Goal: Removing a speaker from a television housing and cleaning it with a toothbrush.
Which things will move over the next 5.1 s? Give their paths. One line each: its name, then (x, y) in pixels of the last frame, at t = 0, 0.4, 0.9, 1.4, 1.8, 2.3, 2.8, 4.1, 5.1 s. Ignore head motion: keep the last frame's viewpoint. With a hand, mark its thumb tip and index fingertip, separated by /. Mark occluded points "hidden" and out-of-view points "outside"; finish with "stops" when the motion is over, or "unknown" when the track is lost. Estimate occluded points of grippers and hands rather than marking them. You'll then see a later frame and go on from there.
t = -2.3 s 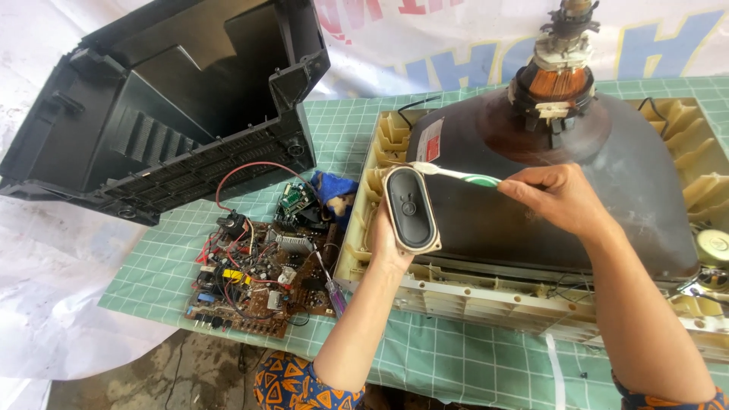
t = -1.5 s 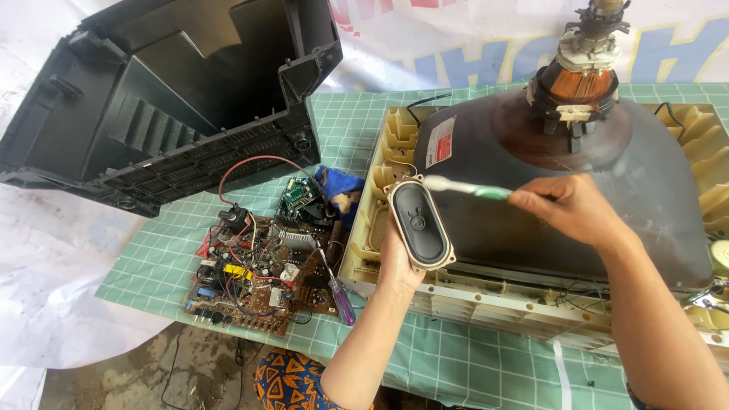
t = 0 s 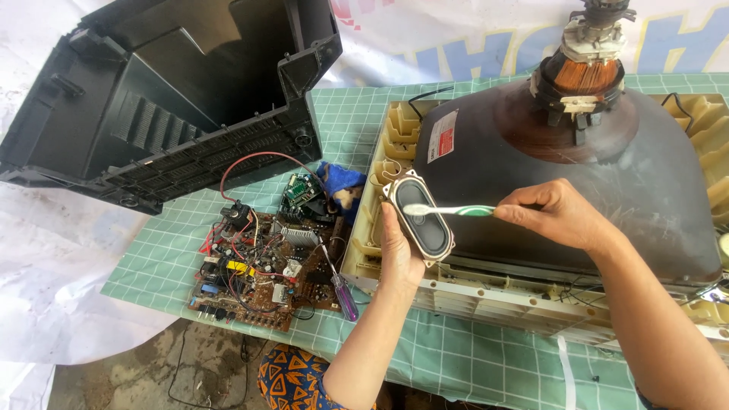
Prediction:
oval speaker with wires: (420, 218) (412, 213) (398, 213) (393, 213) (393, 212) (393, 212) (394, 212) (400, 216) (416, 218)
white and green toothbrush: (465, 211) (464, 234) (477, 230) (484, 214) (479, 215) (479, 227) (485, 216) (481, 201) (472, 191)
left hand: (386, 206)/(409, 196) (386, 209)/(400, 197) (366, 211)/(390, 198) (369, 213)/(386, 201) (370, 214)/(387, 201) (371, 215)/(387, 202) (372, 215)/(387, 202) (374, 214)/(389, 201) (393, 212)/(406, 199)
right hand: (500, 215)/(499, 217) (500, 231)/(496, 229) (516, 228)/(511, 224) (521, 217)/(519, 214) (519, 218)/(517, 217) (516, 224)/(514, 221) (522, 218)/(521, 216) (520, 206)/(518, 205) (507, 201)/(508, 199)

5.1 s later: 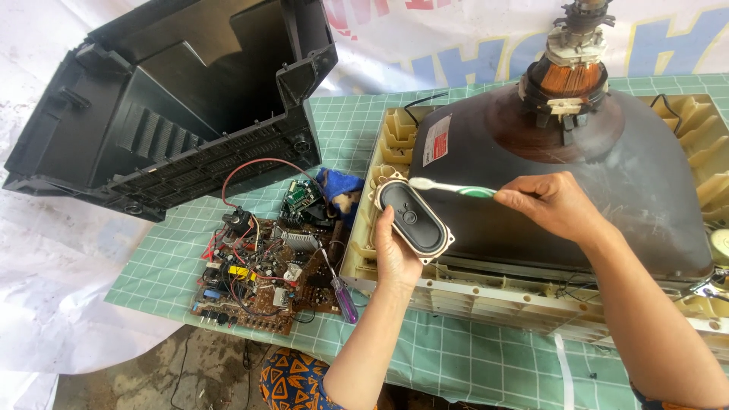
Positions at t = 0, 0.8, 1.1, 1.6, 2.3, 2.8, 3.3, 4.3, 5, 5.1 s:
white and green toothbrush: (466, 190) (470, 195) (473, 198) (478, 198) (467, 208) (462, 197) (463, 197) (476, 199) (464, 201) (469, 202)
left hand: (389, 211)/(403, 200) (392, 210)/(408, 199) (389, 211)/(405, 198) (380, 210)/(398, 198) (373, 208)/(402, 197) (384, 202)/(419, 200) (383, 197)/(424, 201) (390, 217)/(380, 197) (409, 221)/(389, 202) (403, 223)/(387, 199)
right hand: (499, 199)/(500, 198) (507, 200)/(507, 199) (510, 203)/(510, 207) (515, 205)/(515, 207) (498, 211)/(498, 223) (491, 204)/(483, 210) (492, 199)/(489, 206) (513, 207)/(508, 206) (497, 206)/(494, 212) (506, 209)/(502, 212)

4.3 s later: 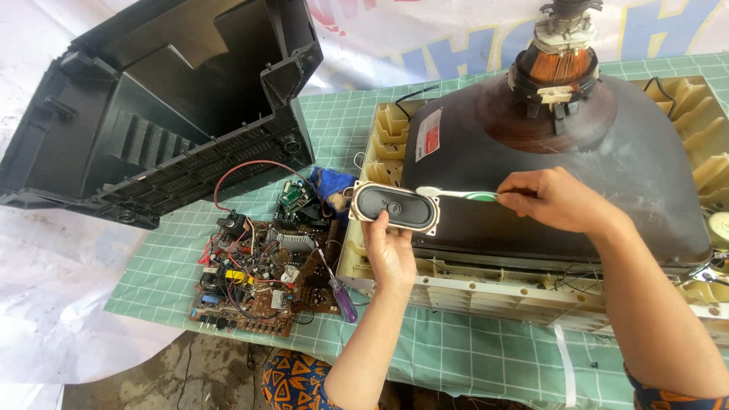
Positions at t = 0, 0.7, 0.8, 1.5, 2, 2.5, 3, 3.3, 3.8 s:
white and green toothbrush: (470, 196) (458, 198) (464, 199) (464, 197) (465, 191) (466, 208) (469, 220) (485, 201) (481, 205)
left hand: (384, 217)/(374, 197) (404, 220)/(384, 202) (398, 222)/(381, 199) (401, 228)/(387, 205) (398, 229)/(385, 205) (385, 223)/(377, 201) (372, 219)/(377, 200) (369, 221)/(372, 201) (370, 222)/(371, 203)
right hand: (507, 202)/(503, 201) (491, 202)/(489, 209) (501, 205)/(497, 208) (498, 203)/(497, 206) (502, 199)/(498, 202) (501, 211)/(499, 216) (502, 220)/(499, 221) (517, 204)/(517, 204) (513, 207)/(509, 204)

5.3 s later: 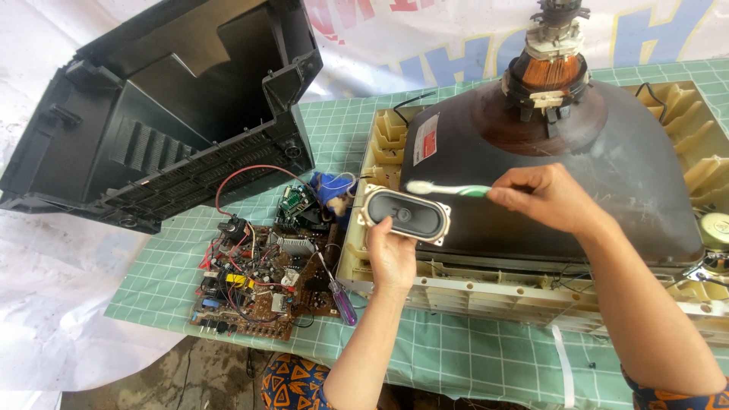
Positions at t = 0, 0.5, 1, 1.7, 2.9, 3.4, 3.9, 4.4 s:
oval speaker with wires: (406, 215) (420, 220) (420, 220) (419, 220) (441, 197) (461, 159) (445, 171) (424, 177)
white and green toothbrush: (462, 190) (451, 197) (455, 191) (447, 196) (454, 184) (461, 176) (441, 191) (471, 159)
left hand: (387, 222)/(390, 202) (406, 223)/(395, 201) (407, 224)/(396, 206) (407, 224)/(395, 205) (405, 178)/(422, 163) (414, 170)/(428, 157) (405, 156)/(421, 159) (375, 164)/(401, 170)
right hand: (496, 197)/(494, 197) (482, 200)/(481, 205) (487, 196)/(485, 199) (482, 201)/(479, 203) (466, 211)/(468, 209) (493, 182)/(491, 165) (479, 191)/(474, 175) (485, 182)/(487, 170)

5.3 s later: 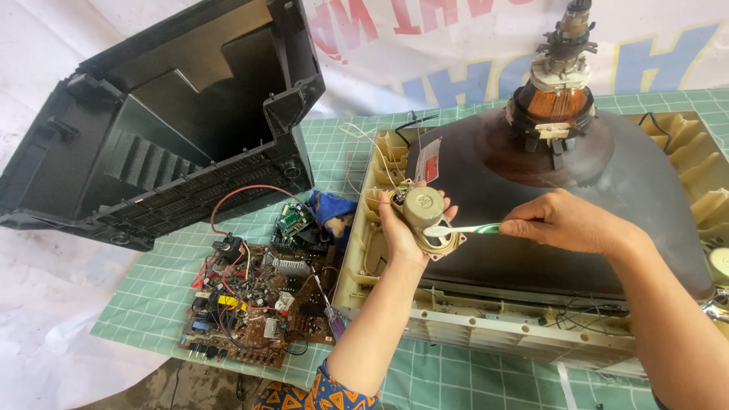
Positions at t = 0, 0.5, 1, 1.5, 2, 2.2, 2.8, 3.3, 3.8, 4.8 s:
white and green toothbrush: (478, 229) (488, 245) (508, 228) (503, 239) (514, 229) (504, 243) (509, 238) (516, 231) (512, 226) (479, 208)
left hand: (379, 194)/(420, 181) (383, 193)/(425, 181) (380, 193)/(425, 176) (387, 191)/(434, 176) (380, 191)/(426, 174) (382, 191)/(427, 175) (383, 191)/(428, 175) (383, 191)/(431, 175) (393, 189)/(446, 175) (388, 187)/(413, 189)
right hand: (510, 234)/(507, 233) (515, 247)/(519, 250) (539, 231)/(543, 236) (537, 235)/(543, 236) (544, 232)/(551, 235) (535, 239)/(543, 240) (541, 235)/(552, 238) (544, 234)/(558, 242) (539, 229)/(547, 235) (506, 215)/(517, 238)

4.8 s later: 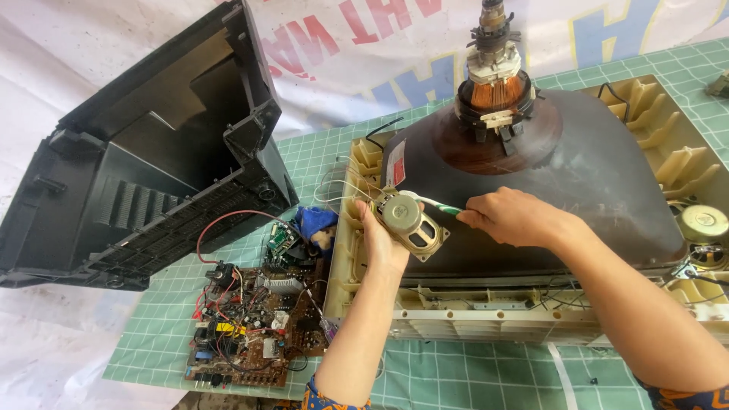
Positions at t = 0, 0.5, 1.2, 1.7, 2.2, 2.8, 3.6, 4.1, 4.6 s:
oval speaker with wires: (407, 221) (411, 216) (413, 223) (419, 216) (417, 199) (398, 199) (416, 202) (429, 208) (432, 211)
white and green toothbrush: (442, 206) (443, 200) (442, 196) (446, 192) (465, 179) (459, 182) (458, 180) (469, 183) (477, 181)
left hand: (357, 198)/(385, 195) (386, 196)/(387, 197) (398, 198)/(392, 194) (414, 199)/(403, 188) (425, 199)/(402, 170) (416, 204)/(375, 175) (438, 212)/(408, 179) (449, 220)/(422, 178) (450, 221)/(424, 177)
right hand: (468, 209)/(483, 229) (466, 203)/(485, 219) (469, 209)/(451, 194) (477, 201)/(455, 190) (499, 192)/(474, 179) (492, 195)/(480, 185) (491, 185)/(485, 174) (504, 181)/(497, 170) (509, 182)/(505, 173)

